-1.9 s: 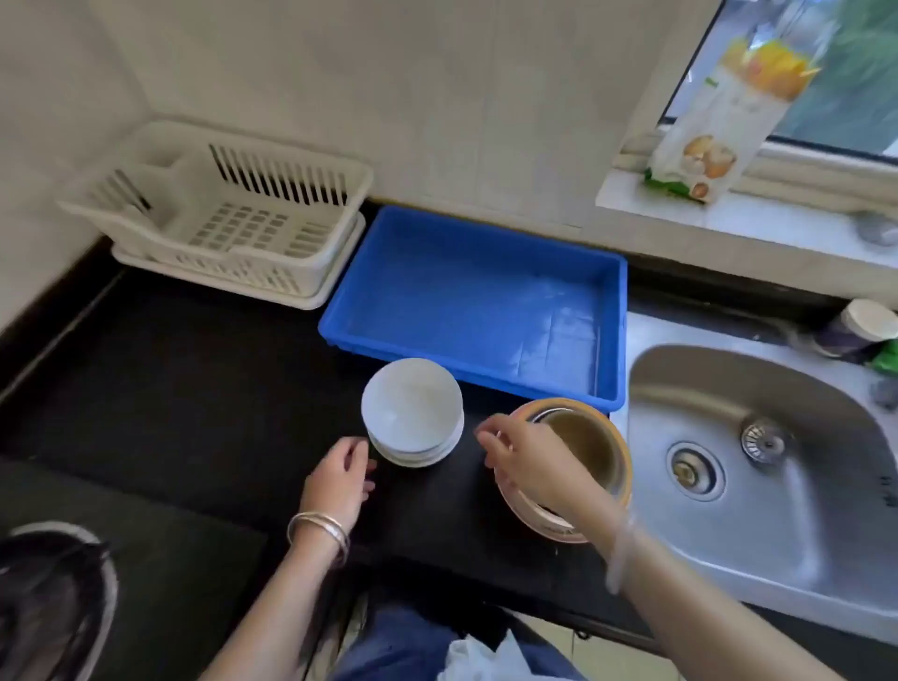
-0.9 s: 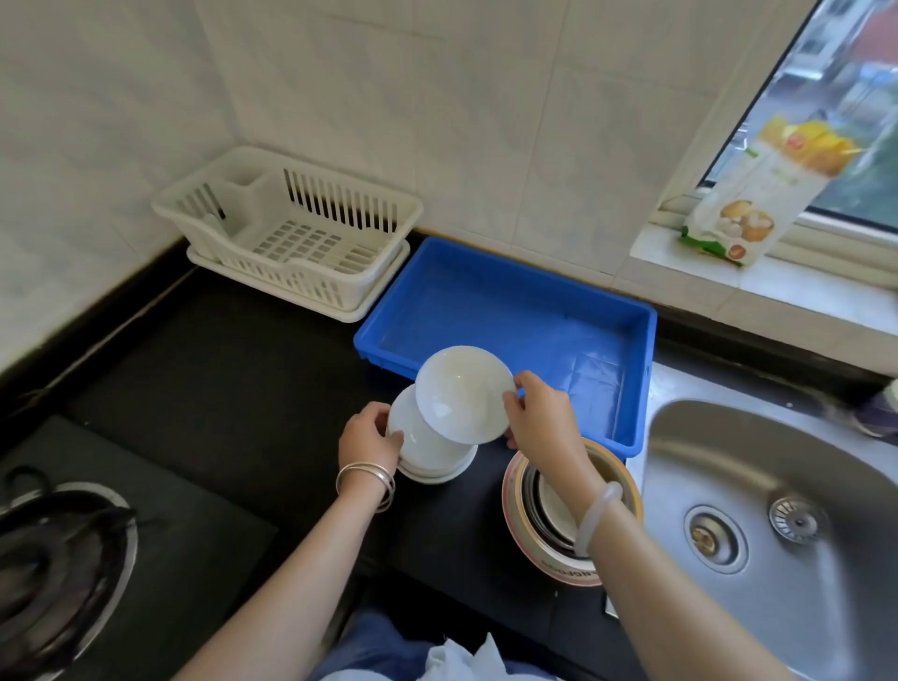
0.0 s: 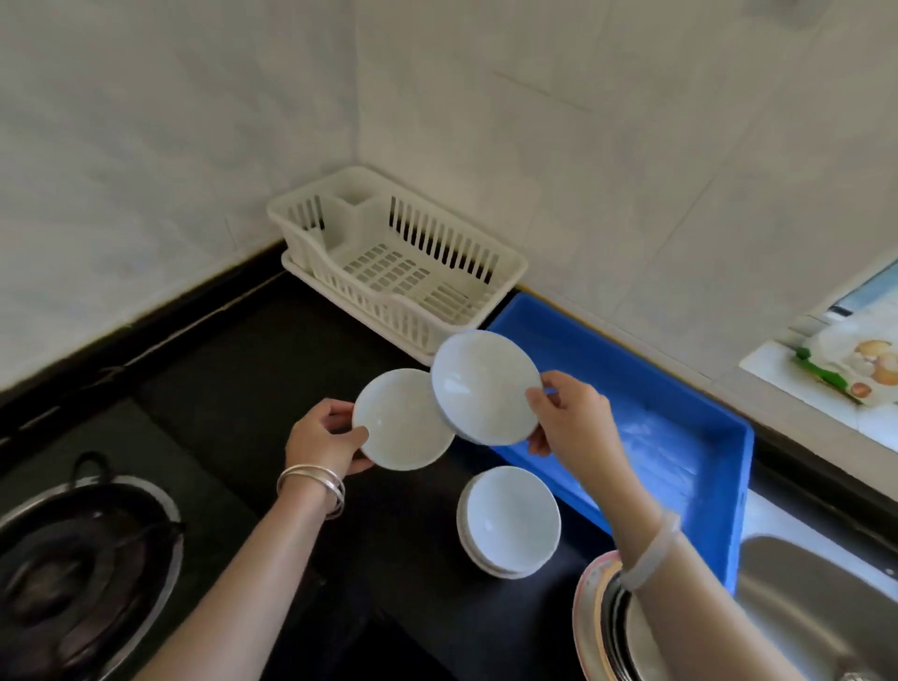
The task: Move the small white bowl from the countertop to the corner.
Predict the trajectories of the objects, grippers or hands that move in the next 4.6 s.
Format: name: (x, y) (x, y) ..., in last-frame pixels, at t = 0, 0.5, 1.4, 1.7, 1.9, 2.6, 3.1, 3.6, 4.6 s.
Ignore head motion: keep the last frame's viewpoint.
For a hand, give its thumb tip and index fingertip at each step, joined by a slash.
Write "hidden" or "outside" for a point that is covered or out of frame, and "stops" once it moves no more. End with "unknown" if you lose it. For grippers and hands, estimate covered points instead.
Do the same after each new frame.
small white bowl: (485, 388) (338, 319) (294, 318) (290, 315) (278, 305) (263, 290) stops
small white bowl: (403, 418) (245, 352) (216, 346) (217, 347) (210, 339) (200, 326) stops
small white bowl: (512, 518) (512, 518) (512, 518) (512, 518) (512, 518) (512, 518) (512, 518) (512, 518) (547, 501)
small white bowl: hidden hidden hidden hidden hidden hidden hidden (471, 542) (500, 525)
left hand: (369, 429)/(362, 408) (220, 375)/(207, 363) (197, 370)/(180, 364) (211, 372)/(202, 375) (210, 361)/(198, 367) (202, 347)/(189, 353) (272, 375)/(259, 366) (462, 480)/(460, 464) (468, 501)/(472, 498)
right hand: (536, 390)/(524, 397) (366, 322)/(363, 317) (315, 319)/(321, 320) (311, 326)/(323, 315) (297, 315)/(309, 306) (283, 298)/(293, 295) (325, 304)/(324, 306) (497, 440)/(497, 431) (601, 489)/(597, 488)

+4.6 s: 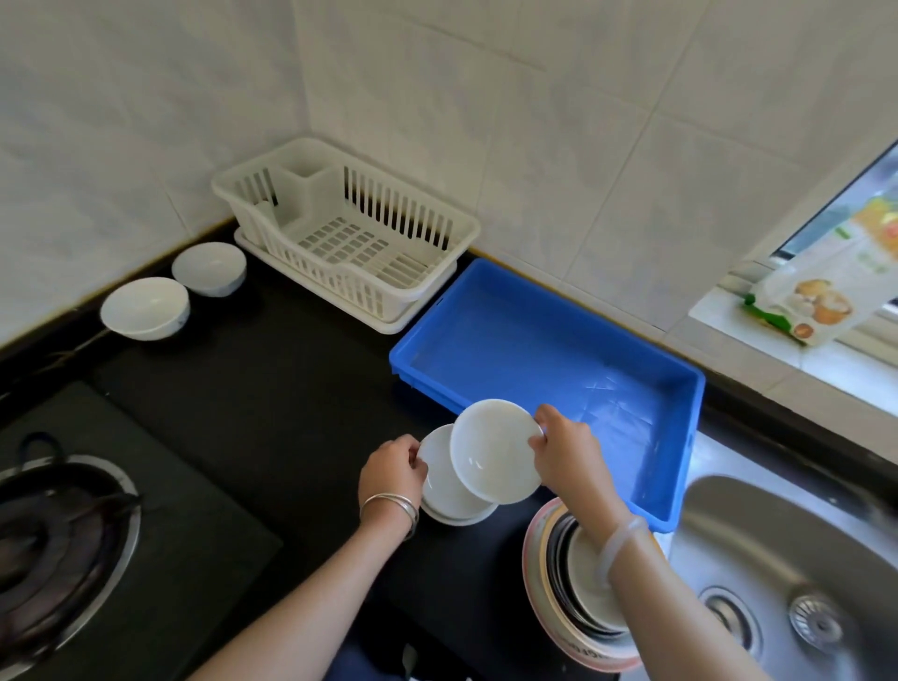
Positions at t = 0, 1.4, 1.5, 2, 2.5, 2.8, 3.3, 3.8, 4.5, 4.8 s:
small white bowl: (497, 451) (278, 316) (274, 317) (270, 317) (270, 314) (260, 302) stops
small white bowl: (448, 475) (201, 357) (198, 354) (197, 355) (195, 352) stops
small white bowl: (457, 520) (457, 520) (457, 520) (457, 520) (457, 520) (457, 520) (457, 520) (457, 520) (461, 476) (463, 471)
left hand: (417, 455)/(421, 452) (167, 377)/(160, 370) (164, 376)/(156, 369) (169, 379)/(160, 373) (179, 378)/(176, 382) (180, 375)/(176, 379) (178, 376)/(175, 380) (258, 402)/(259, 395) (415, 481)/(409, 463) (413, 482)/(408, 465)
right hand: (541, 432)/(538, 432) (312, 322)/(311, 311) (307, 322)/(305, 311) (302, 321)/(300, 314) (289, 335)/(307, 317) (279, 321)/(299, 305) (278, 311)/(293, 299) (331, 337)/(329, 337) (490, 456)/(496, 446) (506, 440)/(508, 438)

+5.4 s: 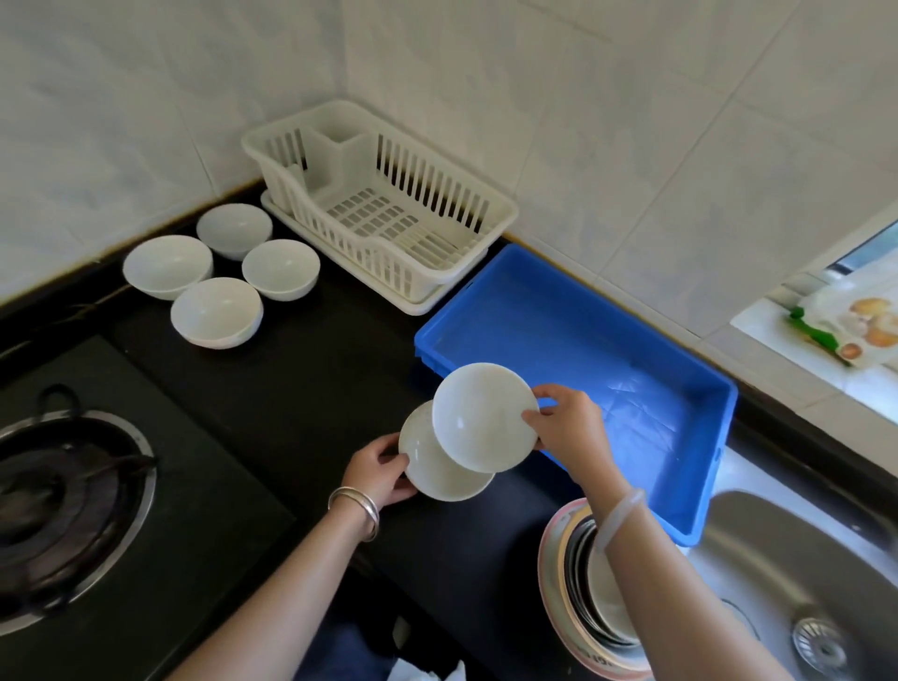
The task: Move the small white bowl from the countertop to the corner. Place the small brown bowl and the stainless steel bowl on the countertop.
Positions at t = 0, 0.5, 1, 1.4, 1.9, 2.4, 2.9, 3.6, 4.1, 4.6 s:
small white bowl: (485, 417) (389, 337) (353, 321) (350, 322) (340, 313) stops
white bowl with blue mark: (436, 459) (296, 383) (264, 365) stops
small brown bowl: (608, 590) (608, 590) (608, 590) (608, 590) (608, 590) (608, 590) (608, 590) (754, 671) (770, 667) (751, 569)
small brown bowl: hidden hidden hidden hidden hidden hidden hidden hidden (595, 586) (577, 511)
left hand: (408, 455)/(405, 433) (258, 408)/(249, 394) (236, 394)/(221, 386) (239, 391)/(227, 384) (238, 391)/(231, 387) (266, 405)/(246, 402) (474, 463)/(479, 451) (595, 555)/(602, 532) (596, 556)/(607, 552) (547, 502)/(552, 492)
right hand: (531, 413)/(525, 398) (419, 337)/(420, 323) (379, 328)/(381, 317) (374, 328)/(382, 320) (367, 322)/(374, 315) (376, 333)/(386, 324) (555, 440)/(545, 439) (678, 564)/(680, 561) (700, 576)/(702, 576) (693, 522)/(684, 508)

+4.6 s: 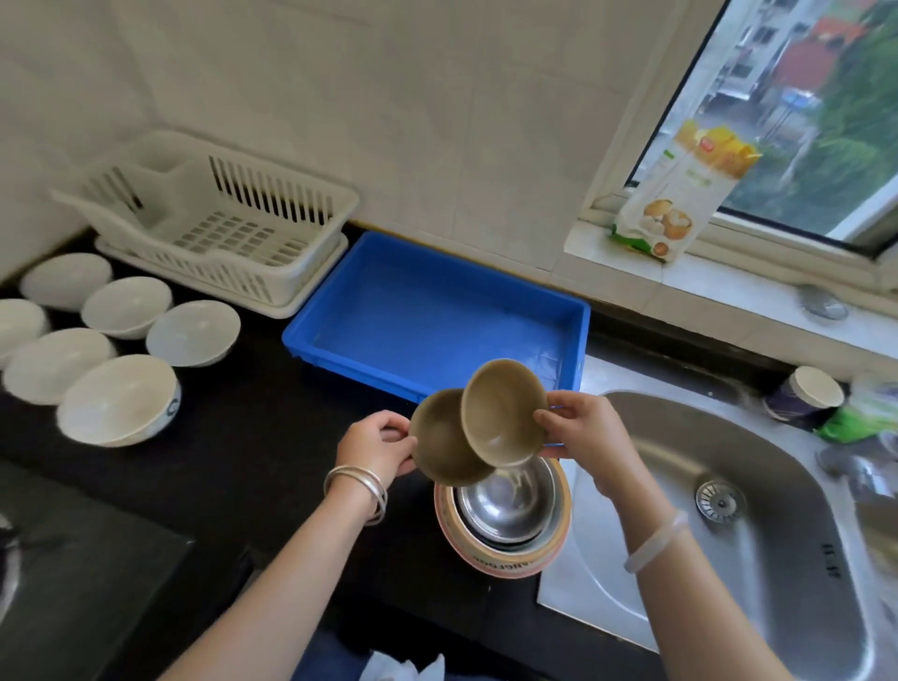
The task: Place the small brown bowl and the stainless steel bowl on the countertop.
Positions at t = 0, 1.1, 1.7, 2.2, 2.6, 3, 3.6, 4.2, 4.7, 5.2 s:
small brown bowl: (504, 411) (250, 372) stops
small brown bowl: (446, 441) (201, 442) (205, 444) (197, 442) stops
stainless steel bowl: (507, 500) (507, 500) (507, 500) (507, 500) (507, 500) (503, 490) (546, 483) (545, 469) (440, 413) (324, 404)
stainless steel bowl: hidden hidden hidden hidden hidden hidden (486, 496) (488, 489) (378, 457) (277, 483)
left hand: (415, 440)/(416, 430) (159, 470)/(149, 460) (161, 470)/(156, 462) (168, 457)/(160, 442) (371, 452)/(372, 435) (460, 486)/(461, 456) (474, 475)/(471, 461) (463, 452)/(466, 453) (333, 457)/(328, 454) (234, 501)/(224, 500)
right hand: (537, 415)/(528, 407) (298, 377)/(286, 381) (282, 379)/(293, 370) (299, 366)/(301, 365) (452, 411)/(455, 425) (548, 470)/(549, 477) (588, 483)/(592, 484) (588, 470)/(580, 461) (486, 412)/(479, 402) (368, 399)/(364, 397)

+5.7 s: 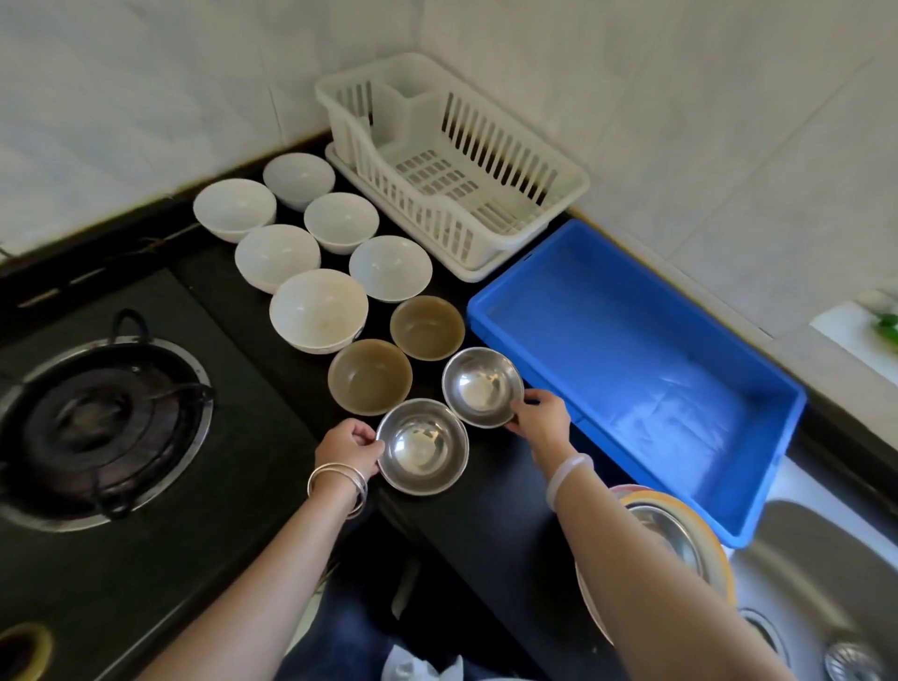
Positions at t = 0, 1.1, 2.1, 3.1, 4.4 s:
stainless steel bowl: (665, 541) (665, 541) (670, 582) (747, 612) (559, 440)
stainless steel bowl: hidden hidden (612, 547) (646, 566) (497, 527)
left hand: (379, 445)/(375, 441) (416, 424)/(417, 412) (616, 534)/(617, 513) (631, 524)/(637, 516) (460, 495)/(461, 490)
right hand: (512, 399)/(517, 393) (572, 429)/(567, 422) (719, 612)/(715, 598) (786, 650)/(775, 637) (602, 450)/(605, 459)

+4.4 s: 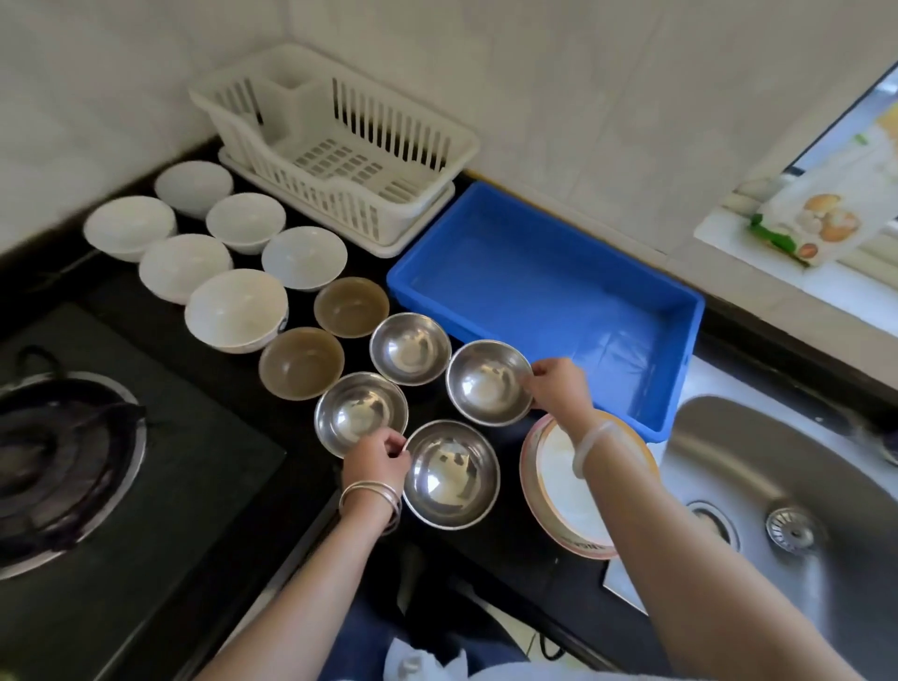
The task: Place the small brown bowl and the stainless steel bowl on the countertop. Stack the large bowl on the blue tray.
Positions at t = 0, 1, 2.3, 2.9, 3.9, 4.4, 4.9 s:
stainless steel bowl: (449, 473) (444, 477) (421, 453) stops
large orange-rimmed bowl: (582, 484) (582, 484) (582, 484) (588, 472) (718, 600) (708, 622) (709, 621)
left hand: (405, 450)/(407, 446) (401, 482)/(398, 475) (533, 437)/(524, 425) (539, 438)/(547, 427) (670, 530)/(676, 524) (665, 560)/(671, 549) (667, 549)/(668, 529)
right hand: (531, 383)/(536, 391) (527, 390)/(517, 395) (649, 469)/(652, 458) (651, 491)/(642, 498) (796, 668)/(781, 662) outside/(757, 678) (789, 671)/(786, 668)

